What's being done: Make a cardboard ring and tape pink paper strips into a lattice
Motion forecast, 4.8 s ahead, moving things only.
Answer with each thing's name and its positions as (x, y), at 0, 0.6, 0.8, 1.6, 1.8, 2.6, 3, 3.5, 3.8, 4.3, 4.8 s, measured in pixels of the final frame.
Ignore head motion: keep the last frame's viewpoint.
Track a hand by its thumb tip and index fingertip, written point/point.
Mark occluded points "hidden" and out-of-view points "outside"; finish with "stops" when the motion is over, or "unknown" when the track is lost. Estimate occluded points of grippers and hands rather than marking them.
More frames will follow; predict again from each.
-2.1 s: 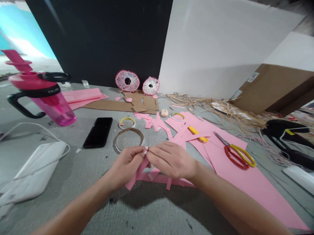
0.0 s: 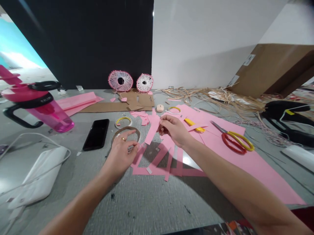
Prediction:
short pink paper strip: (152, 132) (137, 155) (131, 148) (131, 150) (129, 148) (135, 162) (133, 160) (133, 161) (132, 160) (131, 159) (136, 155)
left hand: (138, 145)/(140, 149) (140, 140)/(140, 143) (132, 136)/(131, 144) (133, 146)/(131, 155) (133, 139)/(132, 150) (143, 148)/(149, 143) (143, 149)/(148, 143) (143, 151)/(149, 143) (143, 150)/(148, 143) (138, 146)/(145, 139) (140, 145)/(143, 137)
right hand: (158, 123)/(161, 125) (142, 144)/(145, 146) (149, 133)/(147, 136) (147, 142)/(148, 145) (151, 131)/(153, 135) (146, 150)/(143, 154) (146, 151)/(144, 156) (146, 152)/(143, 155) (145, 151)/(143, 155) (153, 139)/(145, 146) (145, 143)/(147, 146)

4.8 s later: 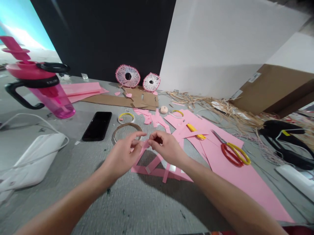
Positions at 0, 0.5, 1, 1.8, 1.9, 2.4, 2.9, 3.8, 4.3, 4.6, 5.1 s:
short pink paper strip: hidden hidden hidden (155, 126) (142, 131) (135, 151) (140, 160) (136, 165) (129, 171) stops
left hand: (144, 143)/(147, 135) (118, 118)/(135, 118) (121, 123)/(137, 119) (132, 124)/(135, 124) (134, 126)/(135, 126) (134, 131)/(134, 138) (140, 138)/(148, 132) (147, 147)/(147, 156) (152, 153)/(143, 163) (149, 156)/(142, 165) (150, 156)/(143, 166)
right hand: (149, 141)/(151, 145) (151, 139)/(143, 140) (160, 131)/(158, 133) (157, 129)/(154, 134) (149, 139)/(149, 144) (154, 138)/(148, 139) (145, 145)/(146, 149) (154, 148)/(149, 150) (154, 152)/(148, 153) (152, 154)/(147, 155) (152, 155)/(147, 155)

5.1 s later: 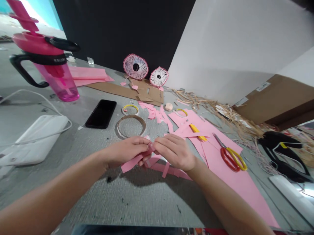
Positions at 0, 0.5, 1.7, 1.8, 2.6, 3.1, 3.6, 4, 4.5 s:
short pink paper strip: (135, 161) (135, 159) (156, 128) (157, 127) (153, 129) (174, 133) stops
left hand: (155, 149)/(147, 158) (155, 147)/(147, 157) (151, 130)/(148, 142) (150, 130)/(146, 142) (135, 114)/(136, 120) (141, 121)/(142, 119) (131, 123)/(134, 120) (129, 121)/(122, 131) (124, 119)/(126, 115)
right hand: (157, 149)/(151, 148) (158, 147)/(152, 149) (166, 122)/(167, 124) (166, 122)/(166, 122) (165, 125)/(159, 126) (198, 120)/(194, 123) (231, 133)/(225, 139) (222, 134)/(217, 139) (217, 137)/(210, 135)

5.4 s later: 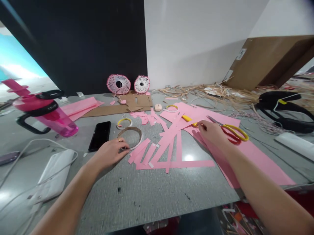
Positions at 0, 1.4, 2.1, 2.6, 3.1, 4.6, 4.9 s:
thin tape roll with yellow core: (172, 108) (172, 108) (172, 108) (172, 108) (169, 104) (130, 136) (136, 141)
red and yellow scissors: (229, 131) (229, 131) (229, 131) (229, 131) (229, 131) (207, 120) (159, 135)
left hand: (128, 150)/(128, 151) (121, 136)/(120, 139) (126, 128)/(126, 126) (133, 137)/(133, 135) (123, 141)/(125, 139) (135, 144)/(136, 147) (140, 150)/(143, 151)
right hand: (200, 125)/(196, 126) (214, 115)/(208, 115) (205, 119)/(202, 121) (188, 118)/(188, 119) (164, 107)/(165, 103) (192, 124)/(196, 123) (151, 143)/(151, 140)

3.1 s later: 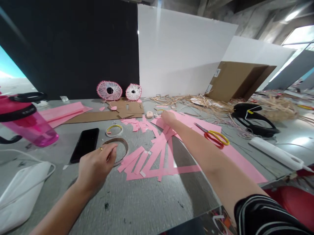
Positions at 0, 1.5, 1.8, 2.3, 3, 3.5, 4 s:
thin tape roll with yellow core: (161, 112) (122, 143) (129, 149) (131, 149) (122, 149) (116, 149) (120, 149)
red and yellow scissors: (211, 136) (196, 126) (153, 140) (154, 143) (156, 146) (148, 156) (148, 156)
left hand: (114, 149)/(117, 147) (127, 152)/(129, 156) (133, 158)/(136, 159) (131, 157)/(136, 148) (120, 145)/(118, 147) (120, 146)/(119, 144) (123, 149)/(123, 144)
right hand: (157, 115)/(158, 111) (183, 130)/(187, 130) (145, 150)/(144, 147) (146, 153)/(148, 150) (147, 151)/(156, 150) (143, 164)/(150, 158) (147, 160)/(148, 152)

